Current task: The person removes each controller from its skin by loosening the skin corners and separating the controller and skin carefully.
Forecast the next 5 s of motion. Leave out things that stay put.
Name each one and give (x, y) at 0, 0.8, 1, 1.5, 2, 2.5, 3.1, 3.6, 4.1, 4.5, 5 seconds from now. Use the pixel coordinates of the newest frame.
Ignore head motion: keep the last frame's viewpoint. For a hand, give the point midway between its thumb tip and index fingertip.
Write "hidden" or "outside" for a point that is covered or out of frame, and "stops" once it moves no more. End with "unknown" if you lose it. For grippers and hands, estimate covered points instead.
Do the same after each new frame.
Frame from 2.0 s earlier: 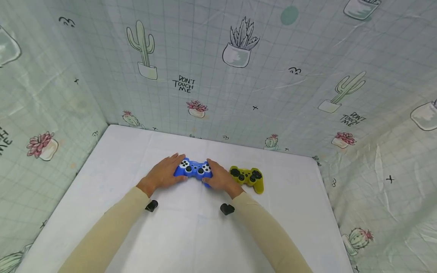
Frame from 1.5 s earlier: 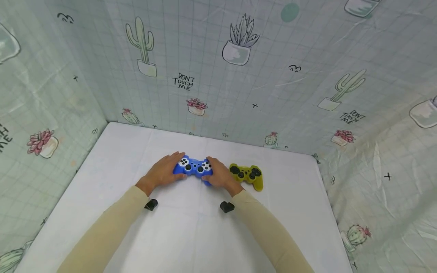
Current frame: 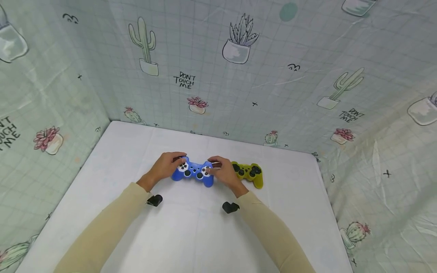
left hand: (184, 158) (183, 159) (182, 158) (182, 158) (182, 165) (183, 171) (183, 174) stops
right hand: (205, 165) (204, 166) (204, 164) (206, 162) (204, 169) (203, 175) (203, 176) (202, 179) (202, 178) stops

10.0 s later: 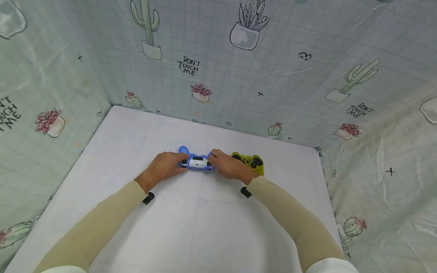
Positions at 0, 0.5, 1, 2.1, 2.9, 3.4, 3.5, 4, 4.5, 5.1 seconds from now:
right hand: (211, 166) (212, 170) (214, 167) (205, 164) (209, 158) (216, 158) (218, 158) (220, 160) (219, 159) (219, 155)

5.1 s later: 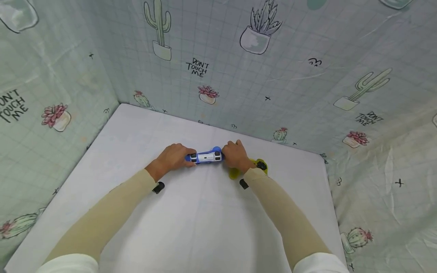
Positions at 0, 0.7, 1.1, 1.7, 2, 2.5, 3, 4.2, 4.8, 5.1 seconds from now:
right hand: (224, 157) (223, 157) (219, 154) (212, 158) stops

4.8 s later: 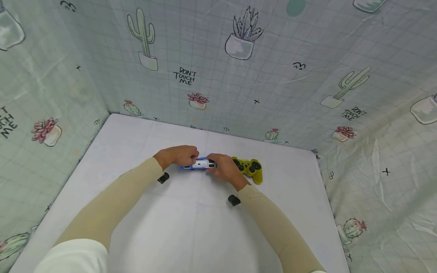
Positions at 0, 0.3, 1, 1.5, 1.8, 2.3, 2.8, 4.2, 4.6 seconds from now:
left hand: (192, 162) (193, 162) (191, 163) (193, 162) (191, 161) (192, 163) (190, 163) (179, 165) (180, 165)

